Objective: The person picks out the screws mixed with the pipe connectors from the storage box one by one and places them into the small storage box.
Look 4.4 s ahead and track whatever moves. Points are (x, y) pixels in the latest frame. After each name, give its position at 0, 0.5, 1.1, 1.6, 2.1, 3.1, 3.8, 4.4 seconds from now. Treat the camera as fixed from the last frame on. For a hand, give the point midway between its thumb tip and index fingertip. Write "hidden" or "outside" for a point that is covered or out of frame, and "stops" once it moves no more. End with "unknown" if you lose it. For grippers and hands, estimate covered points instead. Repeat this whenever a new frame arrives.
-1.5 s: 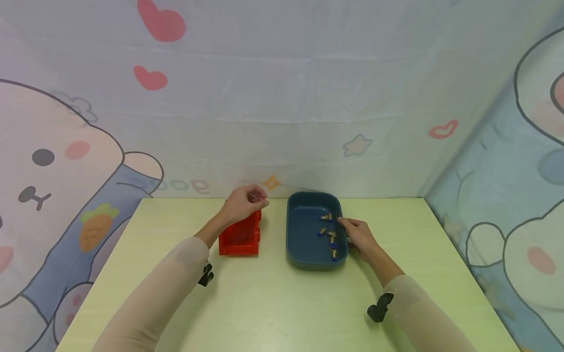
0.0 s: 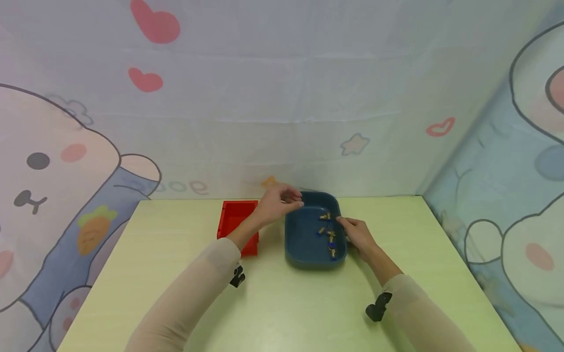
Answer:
left hand: (299, 200) (309, 202) (316, 205) (322, 205) (327, 204) (325, 215) (324, 221) (325, 225)

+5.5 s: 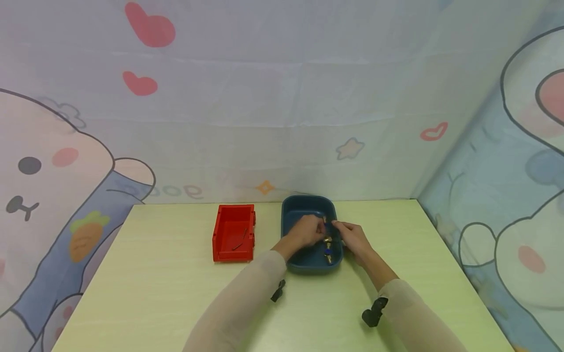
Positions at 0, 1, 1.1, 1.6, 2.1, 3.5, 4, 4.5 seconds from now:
thin black screw: (324, 233) (327, 227) (327, 227) (326, 226) (324, 225) (289, 210) (282, 204) (269, 202)
left hand: (319, 230) (322, 221) (321, 221) (320, 221) (318, 221) (286, 208) (278, 203) (268, 200)

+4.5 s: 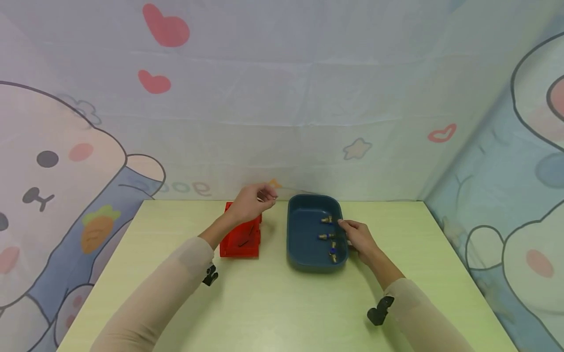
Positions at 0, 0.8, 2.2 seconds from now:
thin black screw: (276, 200) (260, 201) (251, 217)
left hand: (274, 198) (259, 199) (250, 214)

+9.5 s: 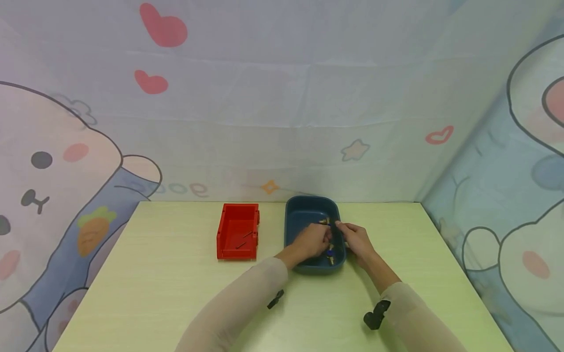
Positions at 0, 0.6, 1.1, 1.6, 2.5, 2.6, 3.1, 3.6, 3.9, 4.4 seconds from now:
thin black screw: hidden (328, 238) (330, 245) (326, 247) (309, 237) (308, 237) (302, 233) (292, 230) (285, 226) (273, 217)
left hand: (324, 236) (322, 235) (323, 242) (319, 243) (303, 235) (302, 234) (297, 231) (287, 227) (282, 222) (271, 215)

